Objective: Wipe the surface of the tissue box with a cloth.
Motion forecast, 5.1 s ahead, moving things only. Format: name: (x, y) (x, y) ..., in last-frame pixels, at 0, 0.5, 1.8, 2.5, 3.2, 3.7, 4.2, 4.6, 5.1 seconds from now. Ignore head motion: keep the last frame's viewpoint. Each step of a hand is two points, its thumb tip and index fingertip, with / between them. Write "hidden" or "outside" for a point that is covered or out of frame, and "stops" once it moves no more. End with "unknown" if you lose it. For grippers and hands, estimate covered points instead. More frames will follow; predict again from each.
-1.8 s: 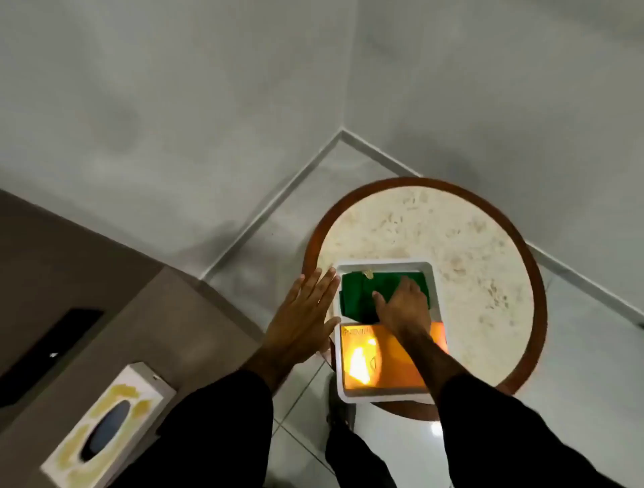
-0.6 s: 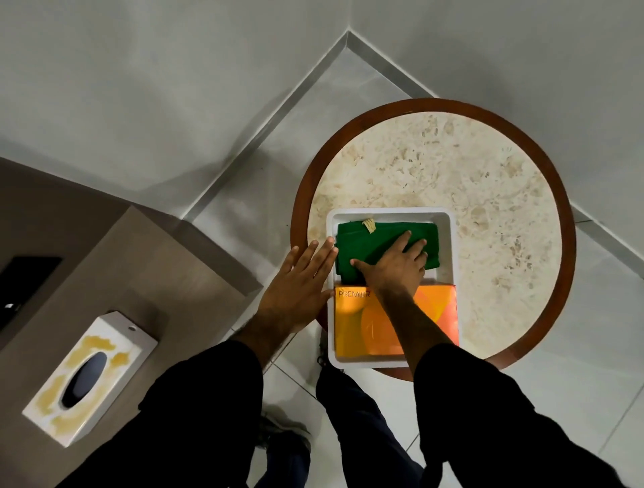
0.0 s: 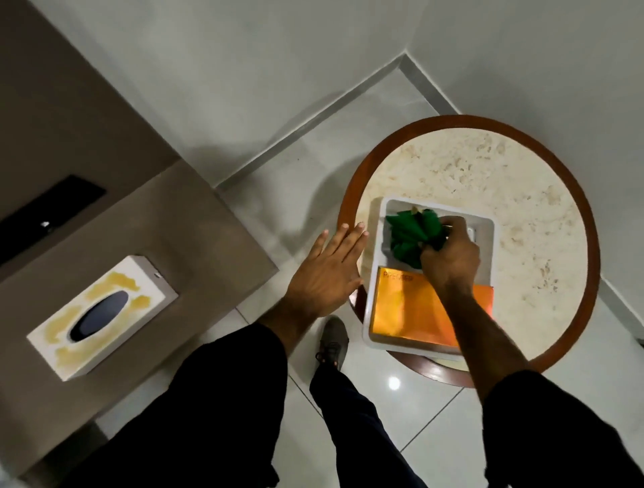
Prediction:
green cloth: (415, 236) (167, 306) (115, 287) (118, 295) (80, 337) (65, 346) (55, 339) (74, 319) (118, 285)
white tissue box cover: (101, 316) (101, 316) (110, 311) (113, 310) (117, 303) (120, 303) (119, 303) (118, 304) (114, 309)
left hand: (366, 277)/(363, 231) (131, 360)/(95, 313) (69, 382)/(21, 329) (67, 383)/(19, 329) (69, 381)/(22, 330) (66, 376)/(27, 330) (66, 377)/(24, 330) stops
right hand: (427, 249)/(440, 228) (189, 320)/(170, 285) (109, 301)/(106, 271) (115, 308)/(116, 284) (76, 350)/(75, 325) (63, 368)/(49, 347) (43, 362)/(31, 336) (66, 333)/(58, 307) (115, 289)/(104, 265)

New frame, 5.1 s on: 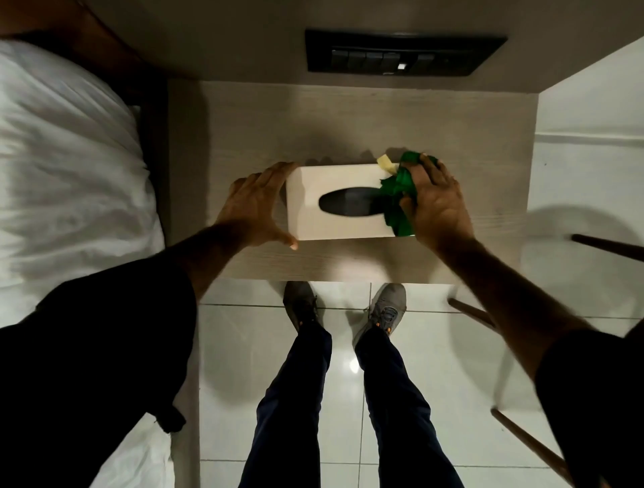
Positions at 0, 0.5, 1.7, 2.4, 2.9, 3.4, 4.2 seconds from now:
green cloth: (404, 193) (404, 227) (303, 215) (383, 201) (398, 210) (394, 209) (414, 213)
right hand: (405, 197)/(410, 162) (400, 237)/(417, 205) (303, 243)/(279, 208) (382, 203)/(390, 168) (424, 199)/(422, 183) (411, 200)/(425, 199) (449, 225)/(448, 211)

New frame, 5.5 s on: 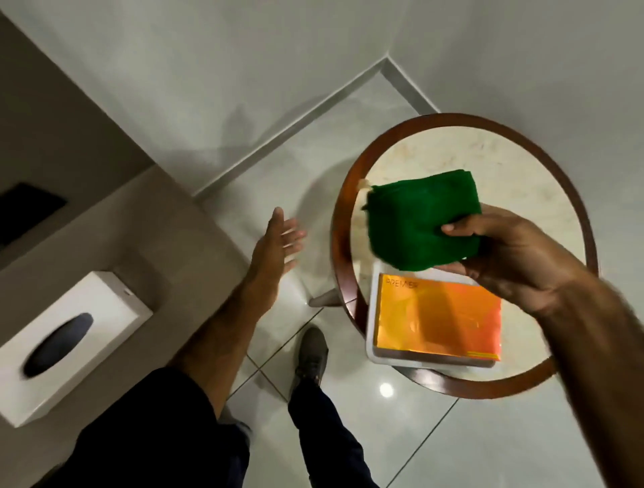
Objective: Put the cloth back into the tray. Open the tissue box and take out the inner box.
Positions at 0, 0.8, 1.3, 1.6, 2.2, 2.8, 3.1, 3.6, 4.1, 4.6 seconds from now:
green cloth: (421, 220) (428, 249) stops
white tissue box cover: (62, 344) (62, 344) (62, 344) (62, 344) (79, 333) (63, 313) (32, 339) (98, 383) (73, 373) (73, 373)
left hand: (279, 212)/(298, 220) (313, 256)/(296, 222) (202, 295)/(176, 265) (69, 343)/(26, 320) (23, 365)/(17, 390) outside outside (76, 463)/(23, 438) (113, 431)/(62, 401) (469, 371)/(465, 290)
right hand: (451, 232)/(422, 209) (464, 246)/(465, 249) (421, 231)/(437, 215) (78, 331)/(75, 293) (74, 313)/(130, 294) (63, 298)/(122, 277) (38, 341)/(84, 296) (143, 382)/(147, 340) (165, 374)/(184, 328) (491, 379)/(510, 357)

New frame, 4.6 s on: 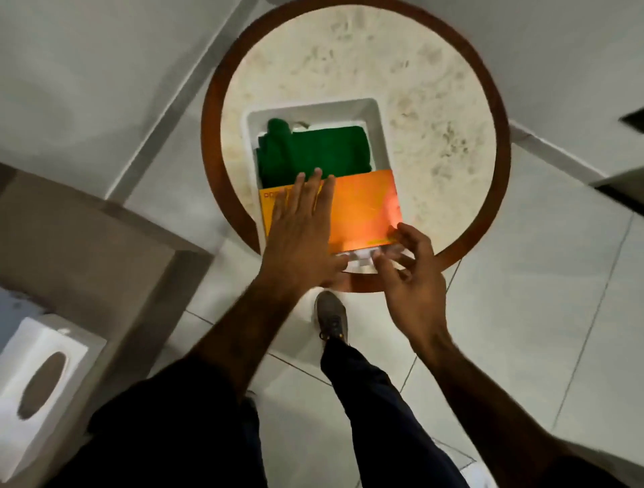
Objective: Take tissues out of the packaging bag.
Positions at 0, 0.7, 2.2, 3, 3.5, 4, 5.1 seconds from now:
orange tissue carton: (332, 212) (350, 219) outside outside (80, 465) (219, 293) (323, 224)
stack of white tissues: hidden hidden hidden hidden outside (459, 267) (541, 109)
left hand: (360, 254)/(329, 173) (384, 315)/(327, 131) unknown
right hand: (379, 252)/(396, 225) (590, 241)/(516, 207) unknown

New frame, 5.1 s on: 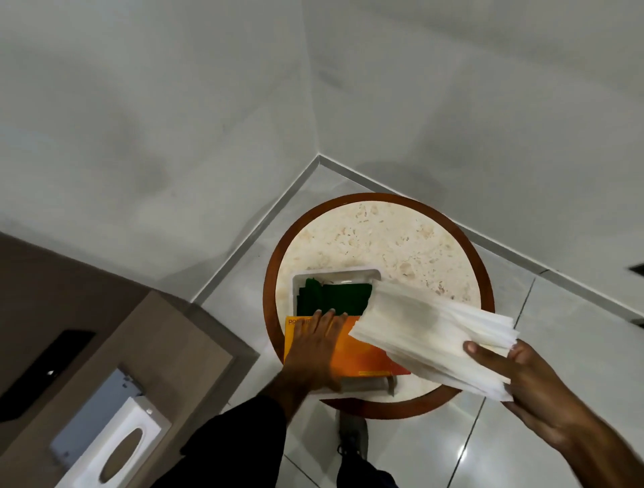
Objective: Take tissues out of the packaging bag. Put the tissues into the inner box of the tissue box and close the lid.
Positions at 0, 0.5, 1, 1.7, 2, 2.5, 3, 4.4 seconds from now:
white tissue box cover: (119, 451) (119, 451) (119, 451) (119, 451) (119, 451) (119, 451) (119, 451) (79, 481)
orange tissue carton: (344, 348) (373, 297) (373, 297) (373, 297) (373, 297) hidden hidden hidden
stack of white tissues: (435, 337) (212, 444) outside outside outside (58, 433) (87, 420) (65, 426)

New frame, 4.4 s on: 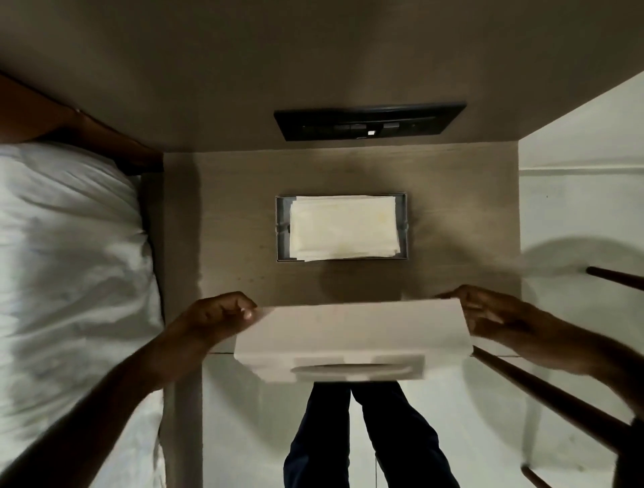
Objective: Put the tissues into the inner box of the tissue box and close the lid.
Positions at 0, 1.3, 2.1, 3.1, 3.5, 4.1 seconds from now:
white tissue box cover: (352, 340) (344, 230) (343, 226) (346, 252) stops
stack of white tissues: (343, 227) (343, 227) (343, 227) (343, 227) (327, 257) (331, 259)
left hand: (257, 315)/(262, 325) (274, 207)/(291, 209) (276, 196)/(288, 210) (286, 245)/(287, 235) stops
right hand: (459, 325)/(436, 311) (407, 207)/(400, 212) (403, 204)/(401, 210) (343, 257)/(354, 252) (351, 250)/(356, 256) (354, 241)/(357, 238)

